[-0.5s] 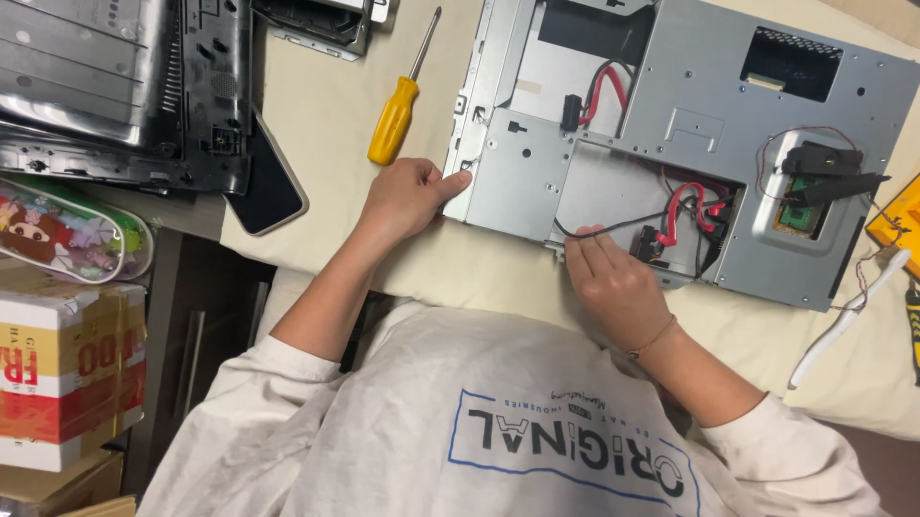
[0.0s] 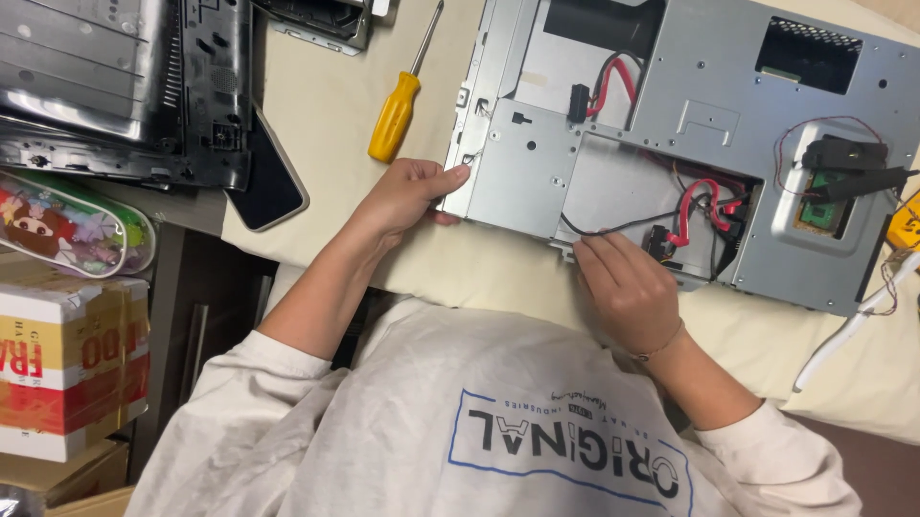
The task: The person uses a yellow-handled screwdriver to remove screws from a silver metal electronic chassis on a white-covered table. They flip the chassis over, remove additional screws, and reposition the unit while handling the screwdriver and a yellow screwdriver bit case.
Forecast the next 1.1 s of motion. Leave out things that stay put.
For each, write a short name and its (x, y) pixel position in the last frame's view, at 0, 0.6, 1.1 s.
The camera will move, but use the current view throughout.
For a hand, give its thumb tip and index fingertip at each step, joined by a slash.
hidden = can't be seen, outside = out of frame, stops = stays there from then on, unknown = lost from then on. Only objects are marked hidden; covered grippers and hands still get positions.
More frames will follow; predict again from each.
left hand: (468, 168)/(463, 192) (464, 173)/(451, 201) (472, 166)/(435, 209)
right hand: (582, 257)/(578, 245) (579, 249)/(573, 245) (578, 236)/(579, 250)

